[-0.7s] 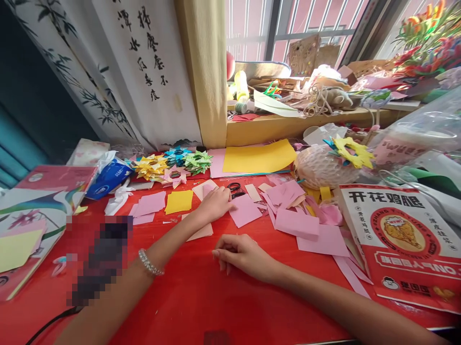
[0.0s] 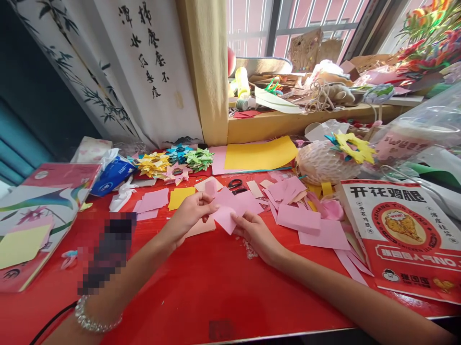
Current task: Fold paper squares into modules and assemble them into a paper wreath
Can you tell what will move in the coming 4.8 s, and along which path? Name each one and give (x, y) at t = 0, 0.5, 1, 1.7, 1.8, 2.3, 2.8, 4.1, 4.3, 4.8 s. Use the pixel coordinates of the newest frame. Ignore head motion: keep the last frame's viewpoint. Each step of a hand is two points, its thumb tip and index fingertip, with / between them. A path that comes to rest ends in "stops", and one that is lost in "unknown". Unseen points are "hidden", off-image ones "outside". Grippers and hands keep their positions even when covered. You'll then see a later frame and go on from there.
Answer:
pink paper square: (228, 210) (231, 217) (224, 232) (226, 237) stops
left hand: (221, 204)/(214, 206) (223, 231)/(229, 225) (217, 217)/(217, 211) (224, 218)/(222, 221) (224, 219)/(221, 225) (223, 220)/(221, 228) (223, 221)/(220, 228) (220, 217)/(219, 226) (220, 220)/(219, 227) (217, 217)/(216, 225)
right hand: (233, 212)/(226, 211) (228, 229)/(225, 229) (222, 225)/(218, 235) (221, 227)/(219, 236) (221, 228)/(219, 235) (221, 226)/(223, 239) (222, 226)/(221, 237) (221, 231)/(230, 245) (222, 230)/(232, 244) (221, 229)/(231, 241)

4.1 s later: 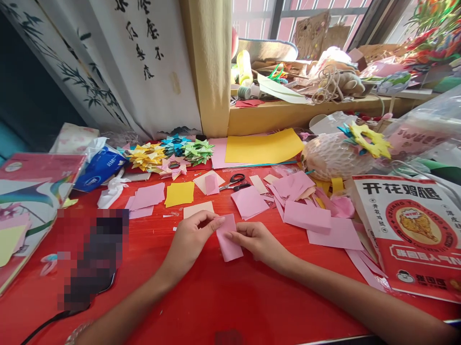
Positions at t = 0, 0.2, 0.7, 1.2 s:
left hand: (224, 218)/(223, 227) (224, 220)/(222, 228) (222, 217)/(220, 226) (230, 228)/(224, 237)
right hand: (226, 233)/(236, 247) (227, 232)/(237, 247) (226, 231)/(237, 243) (235, 222)/(236, 234)

